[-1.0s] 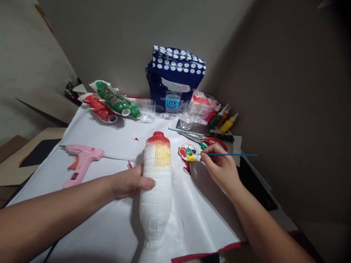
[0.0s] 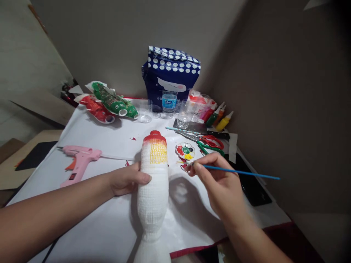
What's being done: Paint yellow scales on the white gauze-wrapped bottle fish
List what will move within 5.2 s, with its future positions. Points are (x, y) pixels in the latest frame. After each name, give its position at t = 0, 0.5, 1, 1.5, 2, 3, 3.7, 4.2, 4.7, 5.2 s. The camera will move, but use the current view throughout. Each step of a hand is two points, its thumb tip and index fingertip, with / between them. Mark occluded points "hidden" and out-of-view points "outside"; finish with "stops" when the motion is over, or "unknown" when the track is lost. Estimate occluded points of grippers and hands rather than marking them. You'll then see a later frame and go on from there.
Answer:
blue-handled paintbrush with yellow tip: (228, 170) (208, 179) (210, 180) (212, 181) (211, 181) (233, 151) (212, 155) (218, 179) (210, 181) (210, 180)
left hand: (149, 182)/(168, 174) (144, 186)/(169, 177) (144, 186)/(168, 175) (144, 186)/(168, 177) (144, 187)/(167, 178) (141, 187)/(165, 181) (145, 186)/(166, 180) (144, 188)/(166, 182) (143, 190)/(170, 178) (144, 189)/(168, 181)
right hand: (194, 162)/(196, 166) (181, 166)/(184, 172) (180, 167)/(182, 173) (181, 167)/(184, 172) (179, 168)/(181, 174) (204, 150)/(206, 154) (194, 157)/(195, 159) (189, 167)/(191, 171) (180, 167)/(183, 173) (180, 169)/(183, 174)

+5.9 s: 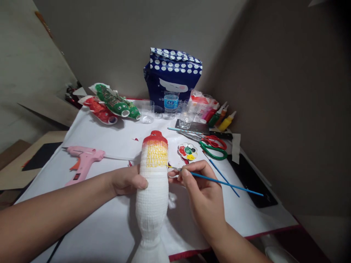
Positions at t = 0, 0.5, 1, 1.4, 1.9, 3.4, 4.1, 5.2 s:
blue-handled paintbrush with yellow tip: (215, 181) (216, 181) (218, 155) (213, 156) (229, 162) (213, 178) stops
right hand: (182, 168)/(186, 173) (186, 168)/(188, 174) (198, 154)/(200, 158) (198, 158)/(198, 160) (199, 157)/(200, 162) (185, 166)/(188, 172) stops

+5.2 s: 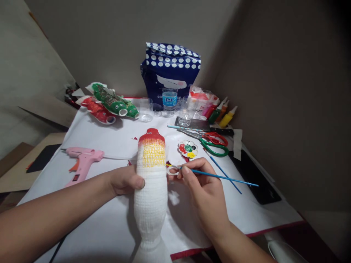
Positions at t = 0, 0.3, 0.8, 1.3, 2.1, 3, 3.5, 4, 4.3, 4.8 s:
white gauze-wrapped bottle fish: (151, 194) (151, 195) (154, 192) (153, 190) (151, 190) (153, 188) (159, 187) (150, 189) (150, 190) (151, 200)
blue-handled paintbrush with yellow tip: (212, 175) (223, 174) (224, 145) (212, 148) (214, 148) (214, 148) (225, 149) stops
left hand: (144, 186)/(170, 177) (145, 185)/(169, 178) (151, 178)/(170, 172) (144, 181)/(166, 172) (136, 192)/(168, 174) (138, 191)/(171, 181) (153, 180)/(170, 171) (152, 169)/(169, 175) stops
right hand: (182, 165)/(186, 171) (195, 162)/(196, 166) (201, 145)/(203, 149) (198, 150)/(199, 154) (198, 150)/(199, 154) (197, 151)/(199, 154) (202, 148)/(203, 153) stops

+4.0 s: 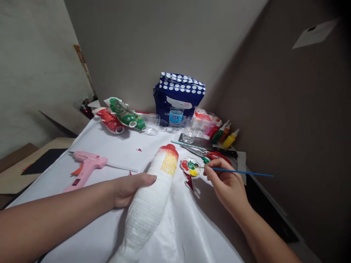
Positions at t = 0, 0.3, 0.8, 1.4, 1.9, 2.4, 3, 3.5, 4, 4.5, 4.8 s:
white gauze-wrapped bottle fish: (150, 202) (150, 203) (150, 214) (152, 206) (151, 206) (151, 214) (152, 213) (150, 214) (148, 216) (144, 215) (147, 215)
blue-handled paintbrush with yellow tip: (233, 172) (232, 171) (232, 170) (219, 167) (225, 167) (224, 166) (227, 166) (234, 166) (273, 202) (219, 219) (222, 223)
left hand: (155, 180)/(171, 190) (153, 183)/(170, 191) (155, 182)/(169, 192) (154, 181)/(171, 188) (150, 184)/(170, 187) (145, 198)/(170, 196) (152, 196)/(174, 197) (147, 198)/(169, 198) (149, 197)/(170, 198) (149, 197)/(171, 197) (151, 199)/(173, 196)
right hand: (205, 165)/(206, 170) (203, 165)/(205, 171) (205, 165)/(206, 169) (201, 170)/(203, 172) (204, 168)/(206, 171) (205, 170)/(207, 173) (206, 169)/(209, 172) (209, 166)/(212, 170) (207, 181)/(208, 187) (177, 195)/(173, 197) (180, 196)/(175, 196)

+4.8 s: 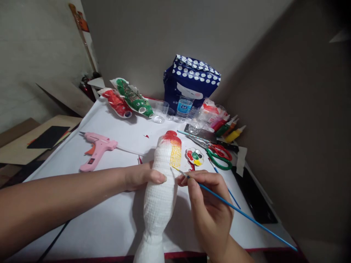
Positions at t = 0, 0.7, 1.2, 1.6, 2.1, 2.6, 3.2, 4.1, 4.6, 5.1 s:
blue-handled paintbrush with yellow tip: (230, 205) (232, 208) (231, 206) (235, 209) (236, 208) (233, 209) (235, 209) (241, 209) (240, 213) (238, 212)

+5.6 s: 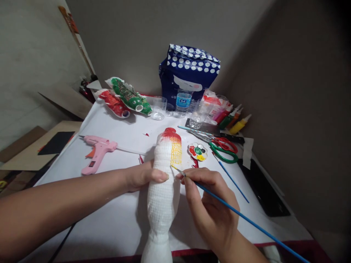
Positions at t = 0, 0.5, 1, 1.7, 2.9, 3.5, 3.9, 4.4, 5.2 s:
blue-handled paintbrush with yellow tip: (237, 213) (271, 209) (236, 156) (229, 157) (255, 203) (242, 198) (241, 196) (242, 197) (246, 199)
right hand: (188, 183)/(185, 180) (233, 181)/(238, 186) (213, 155)/(214, 158) (209, 158)/(209, 161) (203, 177)/(202, 180) (199, 176)/(197, 178) (197, 173)/(196, 177) (197, 175)/(195, 178) (199, 175)/(197, 178)

